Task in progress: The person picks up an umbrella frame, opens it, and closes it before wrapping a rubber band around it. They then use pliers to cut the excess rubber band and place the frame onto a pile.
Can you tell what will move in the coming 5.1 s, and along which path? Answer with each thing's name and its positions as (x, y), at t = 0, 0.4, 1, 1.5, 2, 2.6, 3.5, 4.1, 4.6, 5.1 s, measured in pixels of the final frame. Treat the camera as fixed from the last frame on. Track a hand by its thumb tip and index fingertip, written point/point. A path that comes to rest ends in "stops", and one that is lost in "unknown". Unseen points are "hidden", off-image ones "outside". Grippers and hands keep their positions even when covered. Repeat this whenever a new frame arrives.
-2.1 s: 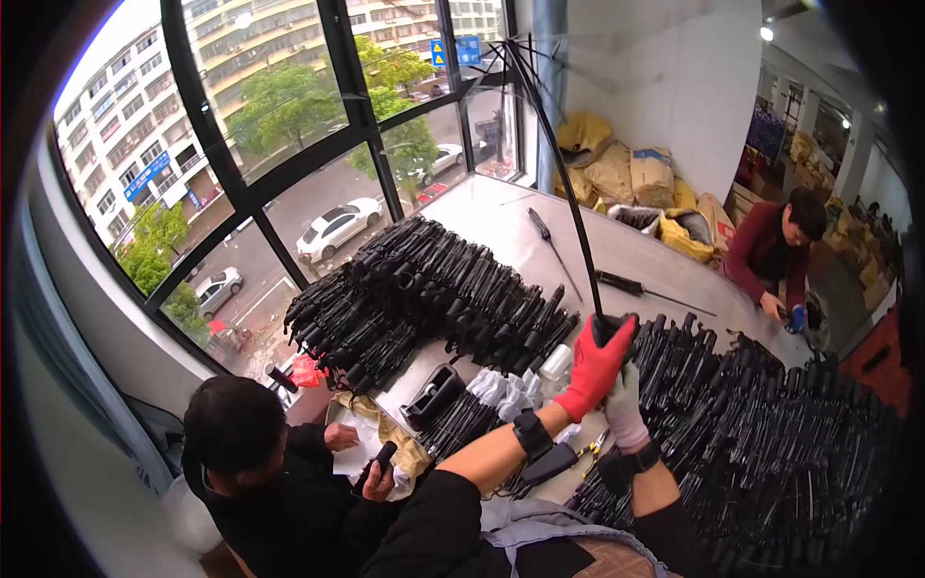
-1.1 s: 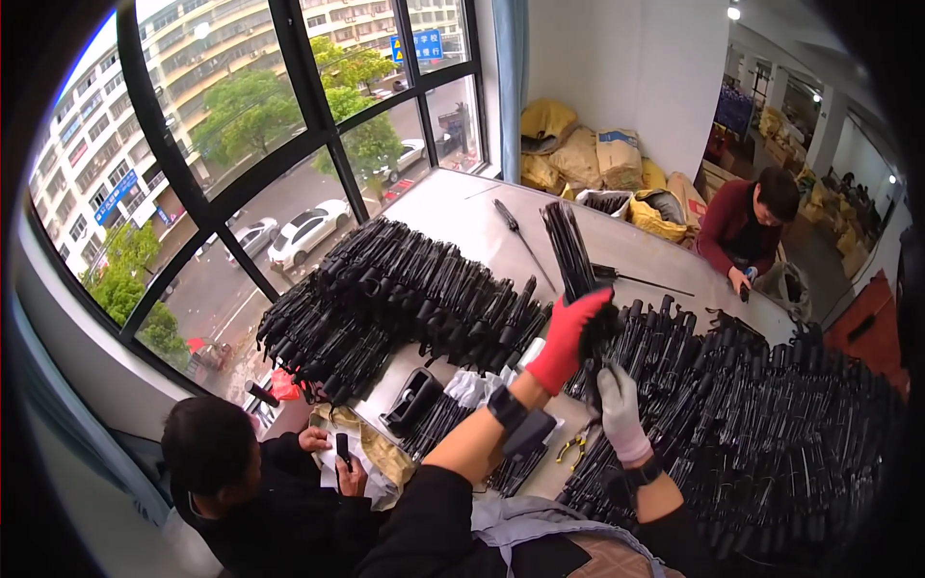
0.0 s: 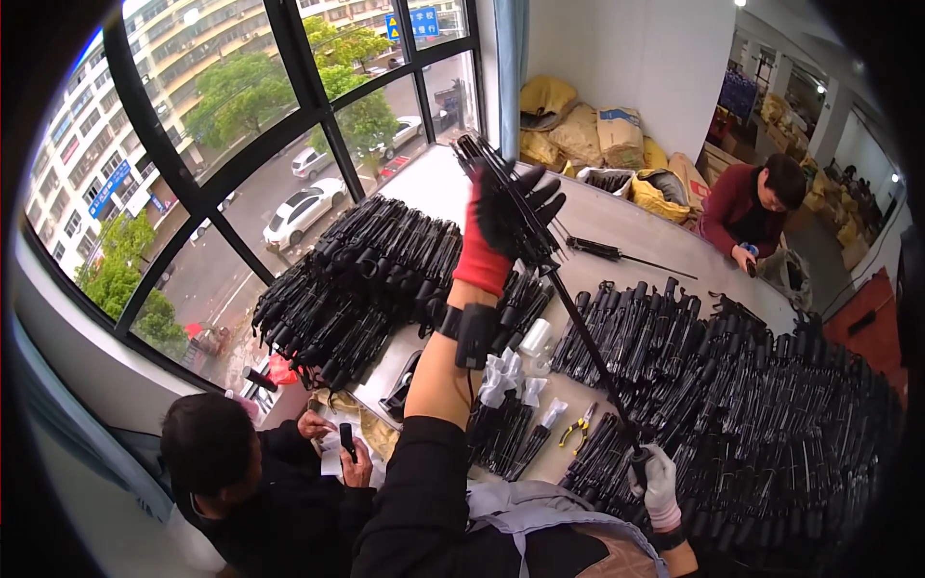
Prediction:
black umbrella frame: (556, 282) (574, 313) (562, 370) (488, 424) (513, 435) (531, 438) (340, 343) hidden hidden hidden
black umbrella frame: hidden hidden hidden hidden hidden hidden hidden (658, 331) (589, 383) (549, 392)
yellow-handled pliers: (580, 425) (580, 425) (580, 425) (588, 430) (585, 389) (605, 385) (572, 432) stops
left hand: (460, 161)/(520, 158) (591, 294)/(598, 288) (561, 399)/(560, 376) (505, 413)/(513, 411) (535, 439)/(539, 437) (553, 444)/(551, 440) (342, 347)/(335, 325) (511, 414)/(517, 423) (596, 398)/(593, 378) (552, 407)/(547, 386)
right hand: (651, 456)/(632, 457) (622, 374)/(617, 352) (585, 361)/(593, 338) (566, 436)/(579, 433) (606, 393)/(600, 377) (623, 389)/(614, 376) (586, 402)/(592, 401) (693, 322)/(699, 321) (605, 381)/(613, 366) (556, 395)/(565, 393)

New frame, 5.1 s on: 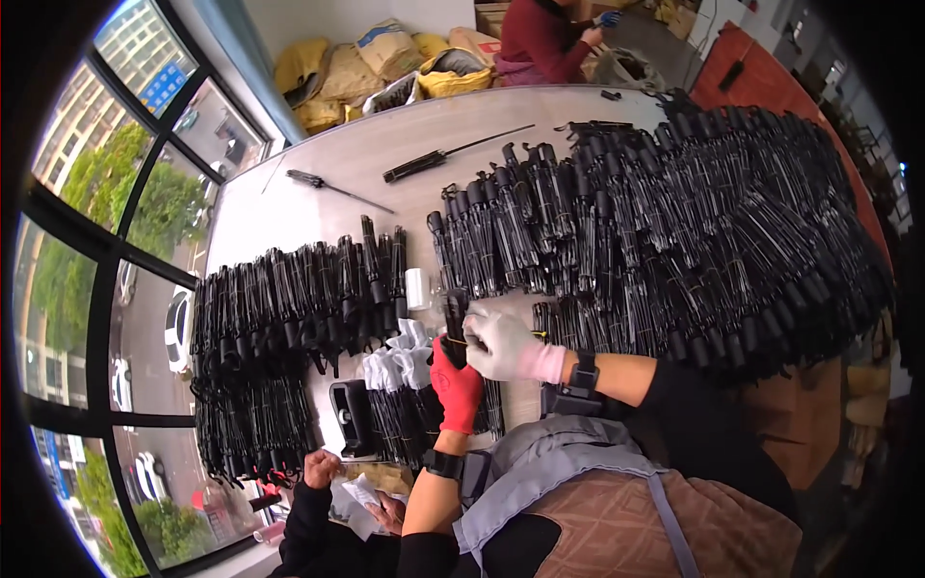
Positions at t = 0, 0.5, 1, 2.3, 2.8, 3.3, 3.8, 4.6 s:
black umbrella frame: (458, 344) (469, 347) (420, 268) (365, 183) (468, 223) (439, 167) (325, 99) (414, 275)
left hand: (474, 351)/(455, 336) (480, 353)/(481, 336) (430, 253)/(450, 236) (375, 265)/(346, 249) (459, 183)/(465, 197) (449, 188)/(434, 186) (475, 203)/(447, 217) (258, 208)/(306, 169)
right hand: (464, 348)/(472, 338) (608, 303)/(593, 314) (494, 335)/(502, 310) (538, 284)/(522, 293) (563, 261)/(541, 280) (517, 246)/(508, 223) (518, 250)/(507, 225) (621, 374)/(604, 375)

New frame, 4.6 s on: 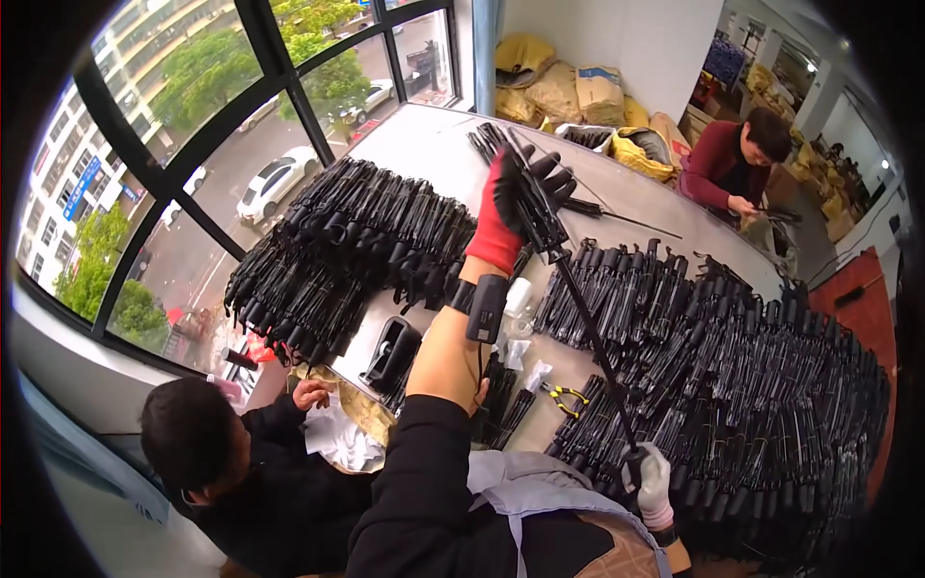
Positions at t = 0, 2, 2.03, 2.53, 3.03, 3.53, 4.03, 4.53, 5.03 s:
black umbrella frame: (567, 277) (341, 318) (342, 317) hidden hidden hidden hidden hidden hidden
black umbrella frame: hidden (681, 332) (681, 332) (691, 303) (594, 367) (538, 374) (498, 420) (561, 314) (540, 289)
left hand: (492, 143)/(538, 147) (355, 339)/(346, 319) (356, 337)/(347, 318) (439, 303)/(437, 284) (612, 373)/(611, 361) (558, 380)/(551, 362) (518, 426)/(524, 399) (569, 309)/(577, 295) (564, 276)/(575, 276)
right hand: (643, 457)/(625, 454) (661, 352)/(667, 350) (666, 344)/(674, 343) (684, 305)/(686, 314) (654, 343)/(659, 328) (558, 361)/(563, 343) (600, 405)/(596, 418) (593, 400)/(587, 394) (570, 359)/(563, 358)

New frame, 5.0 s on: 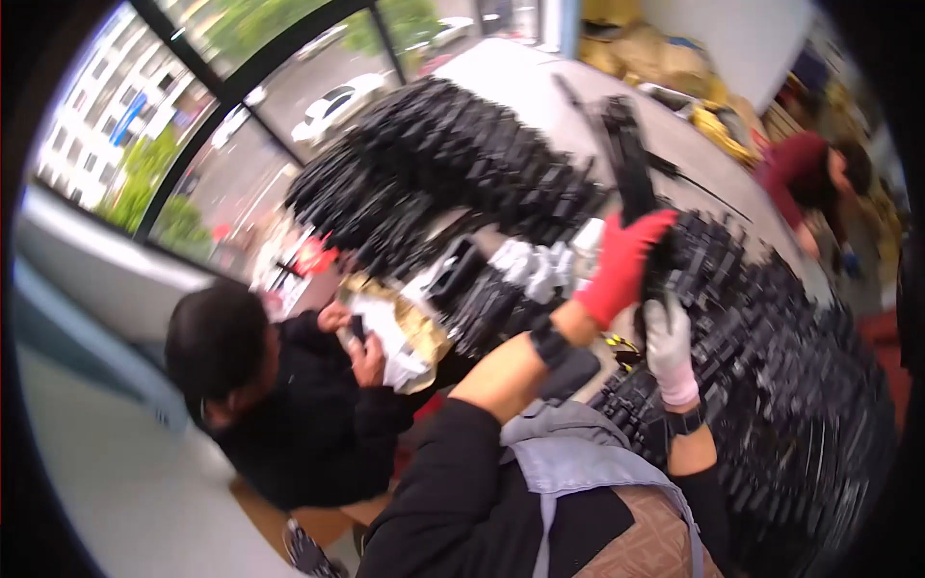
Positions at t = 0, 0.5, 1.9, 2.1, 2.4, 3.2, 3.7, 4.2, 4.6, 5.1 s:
black umbrella frame: (640, 217) (705, 145) (699, 188) (707, 161) (678, 58) (621, 205) (648, 237) (645, 257) (542, 188) (422, 218)
left hand: (663, 211)/(670, 216) (733, 189)/(726, 181) (721, 188)/(708, 178) (716, 167)/(708, 167) (727, 210)/(703, 211) (550, 72)/(590, 86) (662, 208)/(670, 211) (642, 292)/(640, 274) (532, 223)/(526, 194) (422, 231)/(413, 209)
right hand: (654, 298)/(643, 297) (701, 248)/(703, 222) (711, 275)/(691, 276) (708, 255)/(699, 240) (699, 270)/(694, 253) (698, 384)/(673, 389) (696, 290)/(685, 272) (673, 251)/(675, 215) (660, 286)/(662, 279) (720, 275)/(734, 276)

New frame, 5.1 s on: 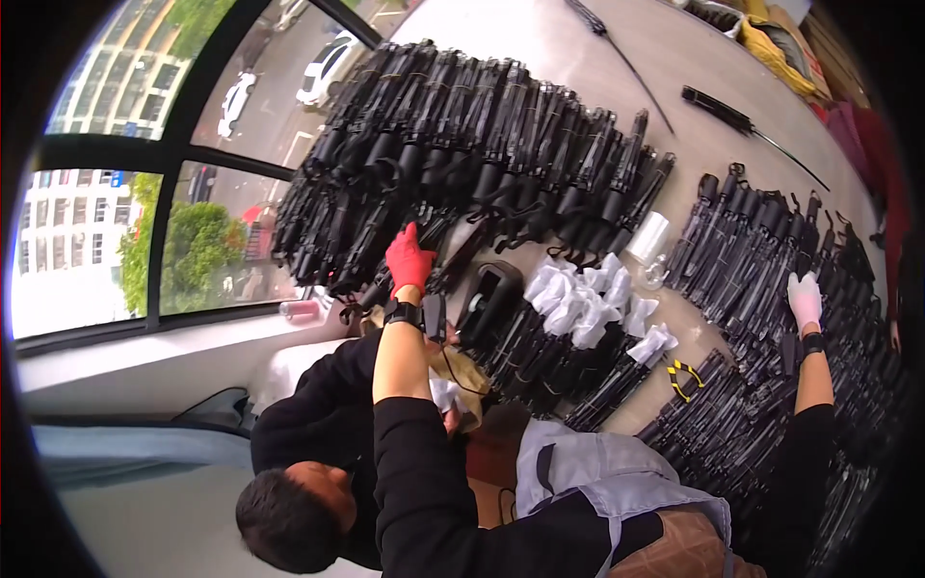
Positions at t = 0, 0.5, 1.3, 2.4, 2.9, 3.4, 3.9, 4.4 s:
black umbrella frame: (804, 260) (792, 308) (657, 390) (789, 362) (850, 148) (797, 253) (819, 369) (827, 313)
left hand: (428, 255)/(410, 230) (697, 329)/(721, 291) (669, 402)/(676, 362) (799, 391)/(810, 382) (828, 371)/(815, 345) (549, 240)/(580, 125) (860, 416)/(861, 398) (834, 399)/(833, 377)
right hand: (791, 271)/(805, 269) (817, 352)/(802, 349) (734, 429)/(729, 427) (743, 466)/(731, 435) (772, 402)/(765, 367) (763, 479)/(750, 473) (787, 434)/(768, 417) (778, 391)/(773, 358)

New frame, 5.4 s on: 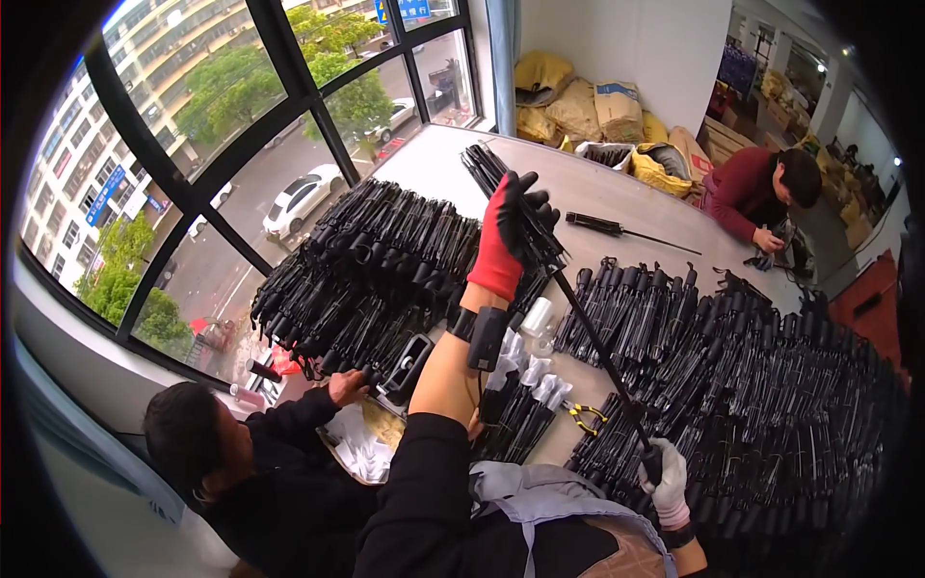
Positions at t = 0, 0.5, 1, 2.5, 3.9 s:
black umbrella frame: (568, 293) (588, 315) (584, 307) (560, 389) (345, 322)
left hand: (495, 174)/(532, 174) (581, 265)/(607, 273) (594, 275)/(605, 275) (583, 395)/(581, 383) (350, 324)/(348, 307)
right hand: (666, 449)/(642, 453) (620, 379)/(606, 376) (631, 379)/(621, 358) (591, 325)/(582, 321) (656, 379)/(658, 378)

